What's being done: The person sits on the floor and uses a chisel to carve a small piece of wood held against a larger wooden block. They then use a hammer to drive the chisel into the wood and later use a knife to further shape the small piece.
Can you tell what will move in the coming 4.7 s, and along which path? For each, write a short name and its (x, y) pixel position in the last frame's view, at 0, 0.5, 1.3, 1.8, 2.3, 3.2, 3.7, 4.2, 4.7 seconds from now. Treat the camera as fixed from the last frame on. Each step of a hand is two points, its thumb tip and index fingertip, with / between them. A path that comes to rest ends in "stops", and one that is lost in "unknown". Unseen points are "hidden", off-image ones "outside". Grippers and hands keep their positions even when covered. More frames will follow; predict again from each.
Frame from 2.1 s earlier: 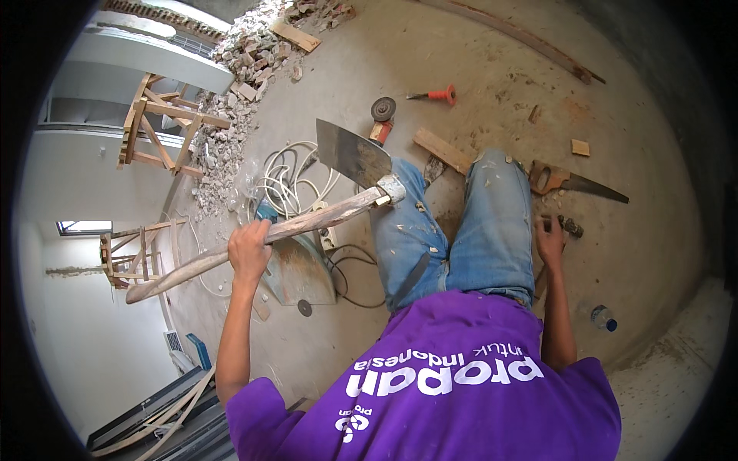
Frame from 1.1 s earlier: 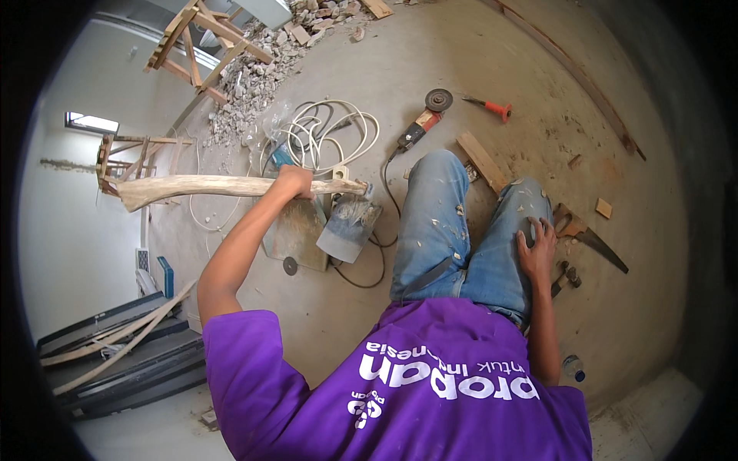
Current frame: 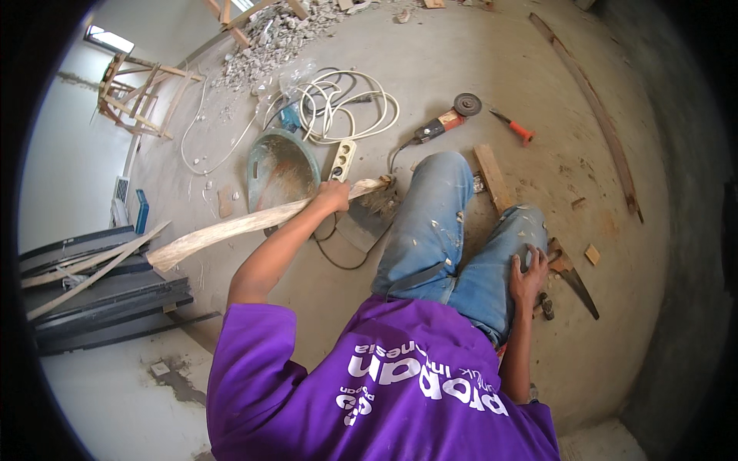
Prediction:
hoe with wooden handle: (294, 210) (300, 203) (286, 188) (306, 49) (255, 14) (252, 116) (261, 120) (263, 143) (296, 242)
left hand: (342, 203)/(342, 190) (370, 193)/(371, 177) (370, 175)/(371, 159) (337, 14)/outside outside (249, 110)/(247, 96) (263, 130)/(257, 112) (191, 198)/(240, 114) (219, 295)/(279, 194)

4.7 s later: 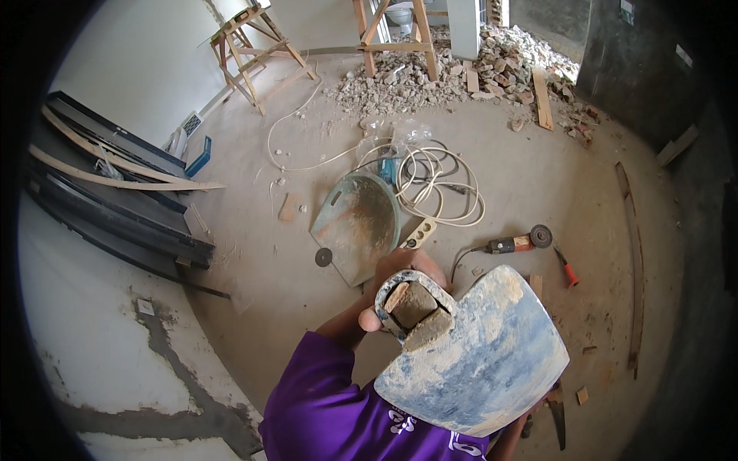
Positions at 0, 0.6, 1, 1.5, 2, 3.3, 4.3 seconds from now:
hoe with wooden handle: (444, 328) (442, 351) (463, 340) (351, 203) (389, 202) (379, 247) (372, 263)
left hand: (354, 338)/(434, 282) (356, 356)/(440, 305) (365, 316)/(443, 270) (303, 177)/(342, 153) (403, 175)/(399, 178) (380, 275)/(370, 257) (377, 289)/(366, 271)
right hand: (531, 379)/(543, 375) (532, 380)/(544, 375) (526, 384)/(540, 379) (520, 375)/(534, 372) (528, 379)/(534, 377) (491, 403)/(494, 402) (504, 405)/(511, 402)

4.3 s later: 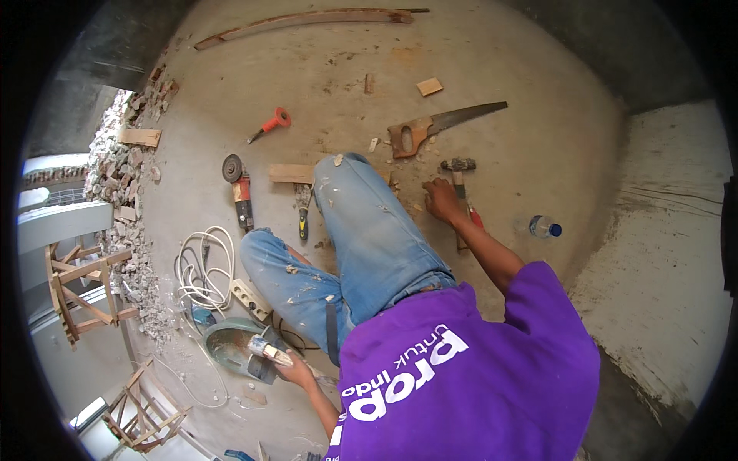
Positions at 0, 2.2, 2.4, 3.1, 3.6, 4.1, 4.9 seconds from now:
hoe with wooden handle: (265, 352) (290, 332) (290, 342) (289, 353) stops
small chunky wood piece: (369, 83) (369, 83) (369, 83) (369, 83) (344, 128) (347, 186) (329, 211)
thin wood sliver: hidden (372, 188) (378, 231) stops
left hand: (286, 349)/(274, 355) (333, 331)/(320, 337) (327, 324)/(314, 329) (314, 302)/(302, 305) (317, 196)/(315, 191) (350, 181)/(356, 177) (322, 201)/(332, 195)
right hand: (428, 195)/(425, 185) (373, 190)/(373, 194) (377, 163)/(375, 157) (383, 106)/(371, 89) (351, 135)/(346, 130) (362, 180)/(356, 190) (428, 177)/(429, 178)

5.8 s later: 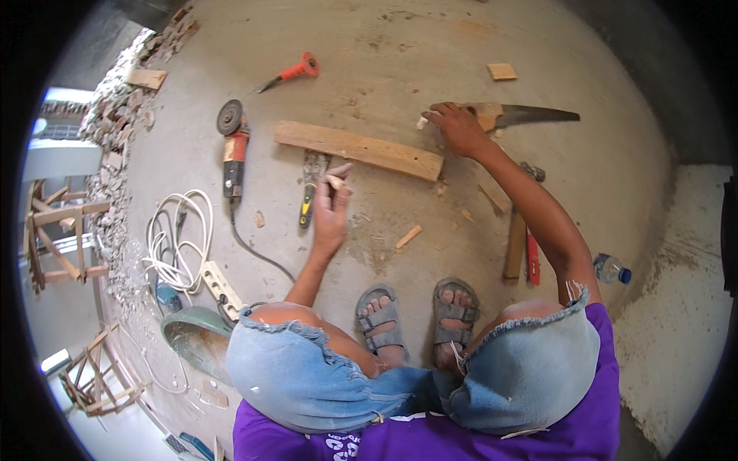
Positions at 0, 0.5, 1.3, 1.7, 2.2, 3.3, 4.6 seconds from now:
small chunky wood piece: (336, 182) (353, 196) (294, 203) (313, 235) (363, 178) (376, 177) (312, 237)
putty knife with yellow-black handle: (310, 188) (310, 188) (312, 182) (328, 214) stops
small metal cutter blade: (422, 121) (423, 126) (442, 198) (411, 224) (448, 183) (420, 167) (406, 225)
left hand: (345, 186)/(341, 170) (377, 202)/(370, 188) (322, 202)/(303, 197) (332, 240)/(316, 233) (368, 183)/(362, 170) (367, 164)/(379, 166) (347, 217)/(339, 226)
right hand: (443, 128)/(431, 117) (438, 123)/(432, 118) (444, 203)/(445, 194) (423, 227)/(423, 216) (438, 184)/(441, 183) (431, 176)/(436, 177) (424, 218)/(423, 212)

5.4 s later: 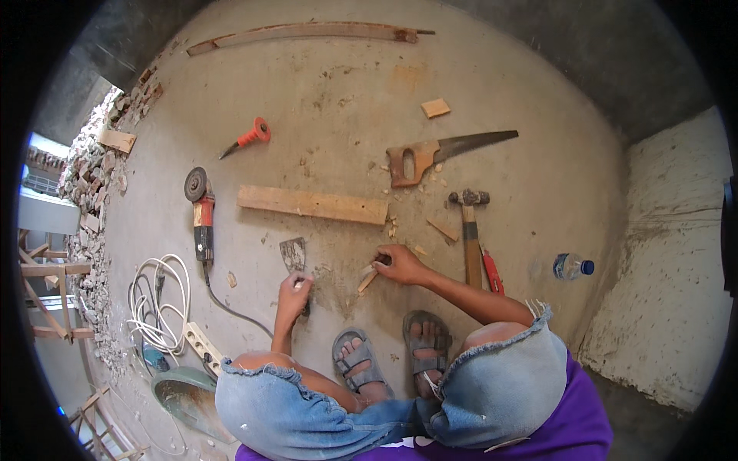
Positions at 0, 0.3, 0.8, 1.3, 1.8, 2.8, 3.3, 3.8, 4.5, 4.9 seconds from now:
small chunky wood piece: (299, 285) (326, 292) (261, 303) (333, 271) (355, 264) (349, 274) (348, 268) (357, 271) (336, 216) (342, 209)
small metal cutter blade: (371, 266) (348, 282) (294, 297) (350, 265) (376, 243) (361, 268) (362, 258) (360, 262) (355, 205) (358, 199)
left hand: (314, 278)/(311, 280) (343, 283)/(340, 286) (249, 284)/(252, 283) (346, 269)/(344, 270) (355, 261)/(345, 243) (362, 274)/(361, 263) (364, 265)/(361, 255) (363, 268)/(362, 261) (350, 212)/(350, 206) (353, 204)/(352, 199)
right hand: (376, 265)/(376, 261) (357, 283)/(358, 280) (303, 315)/(291, 292) (353, 265)/(353, 263) (379, 249)/(380, 247) (371, 273)/(365, 265) (382, 268)/(371, 258) (375, 272)/(369, 257) (367, 215)/(359, 202) (369, 204)/(364, 193)

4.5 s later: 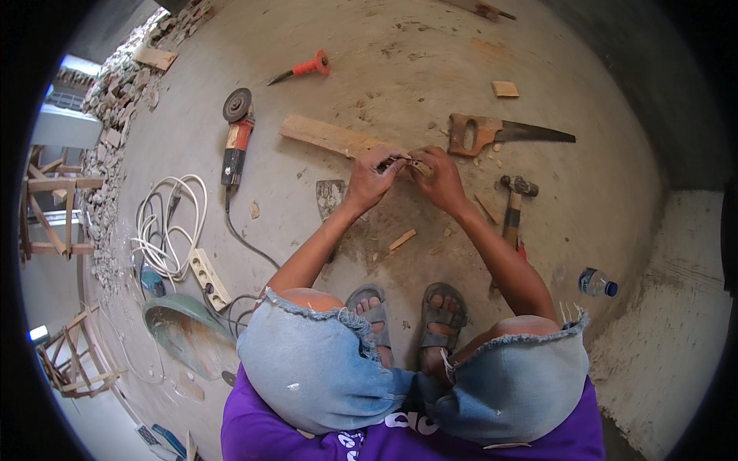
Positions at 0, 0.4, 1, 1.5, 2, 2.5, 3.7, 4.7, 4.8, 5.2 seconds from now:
ball-peen hammer: (512, 219) (512, 219) (512, 219) (512, 219) (512, 219) (518, 221) (463, 182) (459, 177) (467, 175) (491, 189)
small metal cutter blade: (406, 159) (413, 153) (411, 149) (410, 149) (411, 151) (416, 149) (411, 152) (409, 148) (418, 148) (409, 158)
right hand: (416, 173)/(411, 157) (422, 162)/(420, 149) (424, 154)/(423, 148) (422, 155)/(422, 147) (475, 169)/(485, 156) (512, 219)/(519, 222) (458, 192)/(466, 170) (456, 186)/(462, 166) (460, 187)/(468, 167) (484, 197)/(491, 187)

